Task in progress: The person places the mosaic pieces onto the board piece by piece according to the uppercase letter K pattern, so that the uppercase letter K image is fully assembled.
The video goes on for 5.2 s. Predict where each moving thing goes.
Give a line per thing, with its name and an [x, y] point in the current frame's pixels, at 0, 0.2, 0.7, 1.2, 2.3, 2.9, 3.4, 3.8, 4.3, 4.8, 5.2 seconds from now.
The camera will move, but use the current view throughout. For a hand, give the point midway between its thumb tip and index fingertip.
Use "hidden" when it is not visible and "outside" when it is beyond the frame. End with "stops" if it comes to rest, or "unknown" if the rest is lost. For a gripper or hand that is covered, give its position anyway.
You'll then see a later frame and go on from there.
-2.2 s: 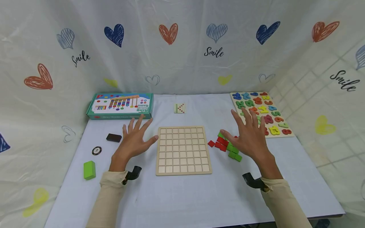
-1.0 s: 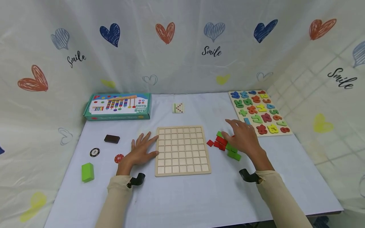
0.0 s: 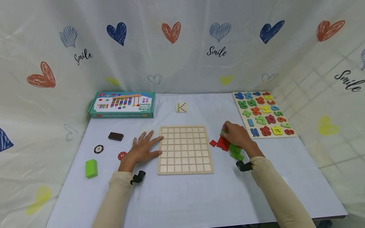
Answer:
green square mosaic tile: [222, 133] [221, 131] [189, 121] [169, 131] stops
green square mosaic tile: hidden hidden hidden [229, 138] [229, 138] [229, 137] [228, 137] [228, 136] [223, 131] [183, 133] [169, 136]
right hand: [227, 134] [226, 130] [193, 122] [173, 129] [175, 132] [229, 133] [235, 139] [234, 137] [227, 130] [187, 133] [173, 135]

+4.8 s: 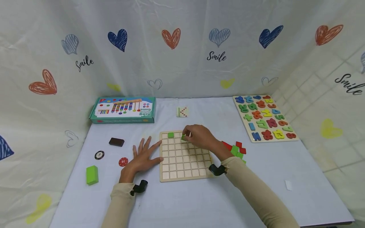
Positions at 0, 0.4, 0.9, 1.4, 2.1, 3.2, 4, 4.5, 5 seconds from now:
green square mosaic tile: [184, 137] [170, 141] stops
green square mosaic tile: [236, 148] [236, 148] [236, 148] [236, 148] [235, 149] [235, 148] [202, 140] [170, 146] [171, 147]
right hand: [188, 138] [174, 140] [176, 140] [177, 140] [236, 152] [239, 150] [207, 141] [176, 145] [175, 146]

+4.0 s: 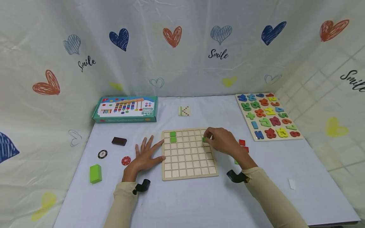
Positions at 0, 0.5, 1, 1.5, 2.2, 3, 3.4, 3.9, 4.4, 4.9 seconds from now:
green square mosaic tile: [204, 139] [172, 145] stops
green square mosaic tile: [245, 162] [245, 162] [245, 162] [245, 162] [246, 161] [247, 159] [246, 161] [246, 161] [242, 157] [204, 152]
right hand: [209, 140] [178, 144] [177, 145] [178, 145] [215, 150] [248, 161] [252, 164] [253, 164] [248, 159] [210, 153]

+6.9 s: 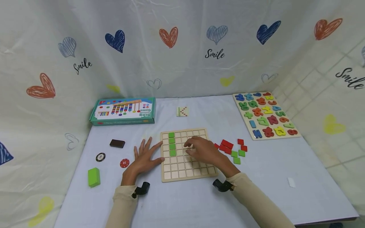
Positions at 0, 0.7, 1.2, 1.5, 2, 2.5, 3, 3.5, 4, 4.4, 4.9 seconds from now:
green square mosaic tile: [237, 161] [237, 161] [237, 159] [236, 159] [232, 152] [197, 147] [182, 151] [174, 157] [173, 160] stops
right hand: [191, 150] [241, 159] [243, 162] [243, 162] [237, 154] [203, 148] [187, 152] [180, 157] stops

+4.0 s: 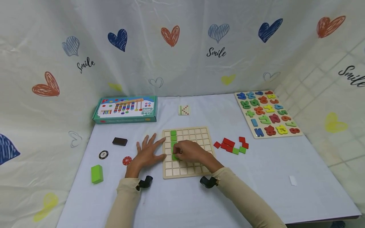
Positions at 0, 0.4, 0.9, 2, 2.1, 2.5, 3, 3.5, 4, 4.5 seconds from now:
green square mosaic tile: [236, 151] [236, 151] [236, 151] [235, 151] [235, 151] [235, 150] [235, 151] [218, 151] [176, 161] [175, 164]
right hand: [179, 157] [180, 157] [182, 156] [242, 154] [242, 155] [241, 154] [241, 153] [222, 153] [181, 162] [180, 165]

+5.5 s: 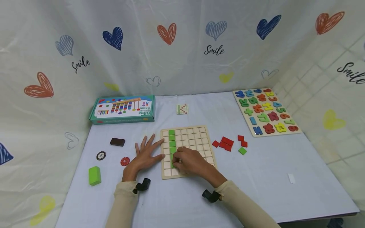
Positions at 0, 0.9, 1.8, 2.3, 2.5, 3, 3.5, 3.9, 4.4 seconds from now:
green square mosaic tile: [242, 151] hidden [242, 149] [241, 149] [232, 144] [182, 161] [173, 170] stops
right hand: [179, 166] [233, 150] [249, 153] [247, 151] [237, 144] [188, 162] [178, 171] stops

